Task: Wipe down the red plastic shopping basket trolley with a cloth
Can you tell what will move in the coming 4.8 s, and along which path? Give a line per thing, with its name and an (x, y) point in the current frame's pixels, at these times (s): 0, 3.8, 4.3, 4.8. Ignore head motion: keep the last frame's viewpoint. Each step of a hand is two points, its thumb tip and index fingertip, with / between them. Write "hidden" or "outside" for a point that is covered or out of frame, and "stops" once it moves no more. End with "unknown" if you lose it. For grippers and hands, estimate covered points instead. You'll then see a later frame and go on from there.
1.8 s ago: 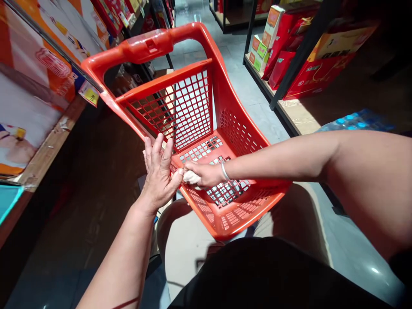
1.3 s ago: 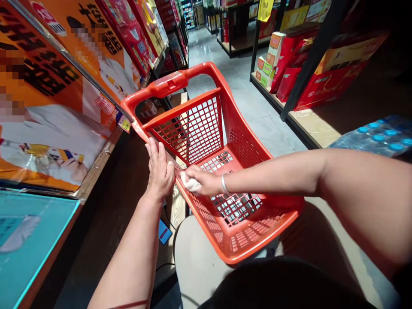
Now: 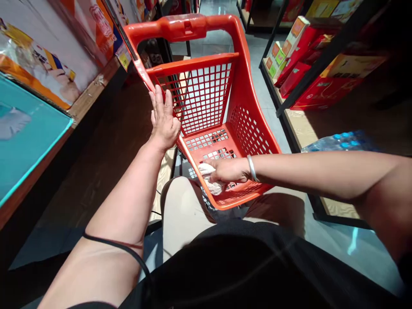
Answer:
red plastic shopping basket trolley: (203, 129) hidden (222, 123) (233, 116)
white cloth: hidden hidden (252, 125) (266, 103)
left hand: (180, 115)/(168, 91) (164, 170)/(160, 170) (161, 147)/(140, 132) (196, 128)/(181, 114)

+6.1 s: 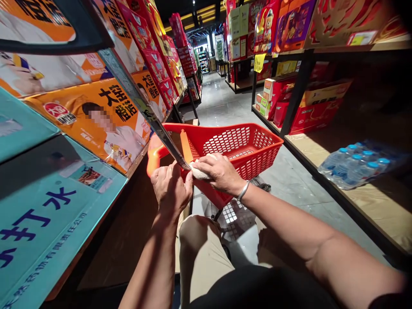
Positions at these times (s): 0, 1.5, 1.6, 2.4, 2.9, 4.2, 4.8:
white cloth: (200, 171) (214, 178) (215, 185) (212, 179) (225, 165) (236, 156) (216, 172)
left hand: (189, 174)/(182, 165) (189, 176)/(182, 168) (188, 176)/(182, 168) (189, 179)/(183, 169) (199, 180)/(187, 163) (209, 173)/(210, 157) (203, 172)/(205, 158)
right hand: (202, 176)/(192, 164) (214, 189)/(204, 188) (215, 192)/(206, 190) (214, 193)/(204, 192) (227, 176)/(217, 171) (242, 168)/(234, 154) (217, 184)/(210, 182)

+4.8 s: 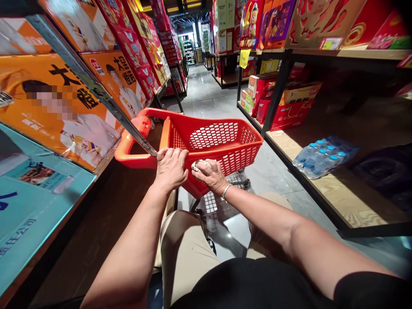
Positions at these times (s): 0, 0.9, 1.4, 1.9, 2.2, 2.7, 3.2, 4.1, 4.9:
red plastic shopping basket trolley: (196, 150) (196, 150) (194, 150) (196, 146) (194, 146) (195, 142) (191, 145) (195, 139) (193, 138)
white cloth: (200, 167) (219, 159) (214, 153) (237, 146) (225, 148) (226, 155) (230, 146) (232, 137) (208, 154)
left hand: (186, 168)/(188, 154) (186, 168)/(187, 154) (189, 166)/(188, 153) (185, 160)/(183, 150) (201, 158)/(201, 144) (201, 159)/(203, 149) (194, 159)/(197, 149) (195, 150)/(197, 139) (192, 148)/(197, 138)
right hand: (201, 179)/(193, 177) (223, 166)/(216, 162) (221, 160)/(210, 153) (241, 150)/(233, 143) (230, 152)/(222, 149) (225, 166)/(218, 157) (233, 155)/(224, 148) (235, 148)/(228, 135) (206, 161)/(201, 160)

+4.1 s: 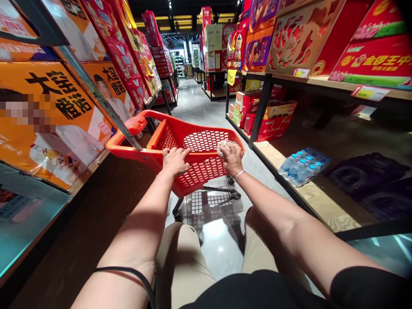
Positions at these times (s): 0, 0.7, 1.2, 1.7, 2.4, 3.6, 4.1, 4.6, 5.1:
red plastic shopping basket trolley: (187, 151) (185, 150) (184, 149) (181, 148) (180, 146) (181, 144) (181, 146) (183, 146) (187, 145)
white cloth: (223, 149) (199, 165) (219, 154) (225, 150) (234, 144) (229, 148) (231, 147) (233, 152) (229, 174)
left hand: (187, 162)/(189, 151) (183, 161)/(189, 149) (193, 161)/(196, 152) (207, 160)/(210, 150) (205, 161)/(209, 148) (206, 159)/(208, 148) (215, 163)/(218, 149) (215, 165)/(218, 151) (209, 163)/(215, 151)
right hand: (226, 159)/(219, 147) (198, 173)/(193, 172) (220, 165)/(214, 163) unknown

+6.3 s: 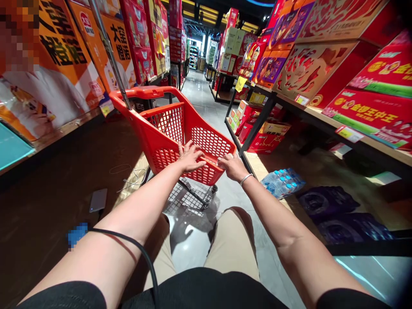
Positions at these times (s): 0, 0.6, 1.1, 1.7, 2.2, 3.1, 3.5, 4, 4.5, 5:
white cloth: (222, 163) (210, 164) (215, 160) (197, 169) (201, 171) (195, 161) (193, 165) (200, 169) (202, 169) (205, 158)
left hand: (204, 163)/(204, 158) (198, 159)/(200, 160) (196, 167)/(197, 165) (190, 164)/(196, 165) (189, 156)/(192, 163) (195, 165)/(192, 168) (187, 159)/(187, 169) (183, 158)/(183, 170) (179, 172)/(181, 171) (175, 173)/(180, 171)
right hand: (220, 165)/(217, 165) (212, 169)/(205, 163) (217, 162)/(210, 156) (195, 181)/(188, 178) (198, 179)/(193, 178) (202, 165)/(195, 159) (192, 174)/(185, 167) (196, 176)/(191, 174) (201, 176)/(196, 175) (209, 169)/(202, 162)

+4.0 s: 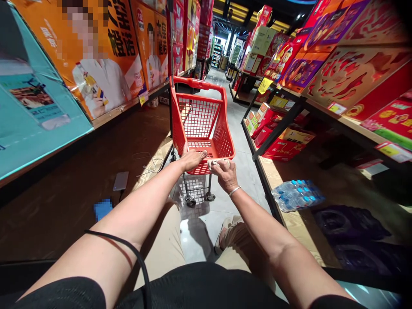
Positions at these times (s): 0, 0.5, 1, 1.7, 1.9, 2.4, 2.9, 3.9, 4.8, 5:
red plastic shopping basket trolley: (201, 129) (201, 128) (200, 128) (199, 131) (200, 133) (208, 135) (214, 138) (214, 138) (210, 138) (209, 136)
white cloth: (219, 165) (221, 166) (226, 155) (222, 154) (220, 157) (211, 159) (239, 136) (209, 174) (209, 176) (216, 164)
left hand: (207, 152)/(204, 163) (200, 164)/(201, 164) (196, 165)/(200, 164) (192, 166)/(190, 165) (197, 163)/(188, 164) (197, 161)/(198, 161) (202, 164)/(199, 166) (199, 160)/(193, 166) stops
right hand: (214, 171)/(210, 168) (218, 173)/(214, 170) (229, 166)/(223, 159) (228, 158)/(220, 156) (221, 160)/(218, 160) (212, 166)/(208, 162) (239, 142)/(233, 137) (211, 181)/(205, 178) (210, 178)/(210, 170) (214, 171)/(212, 163)

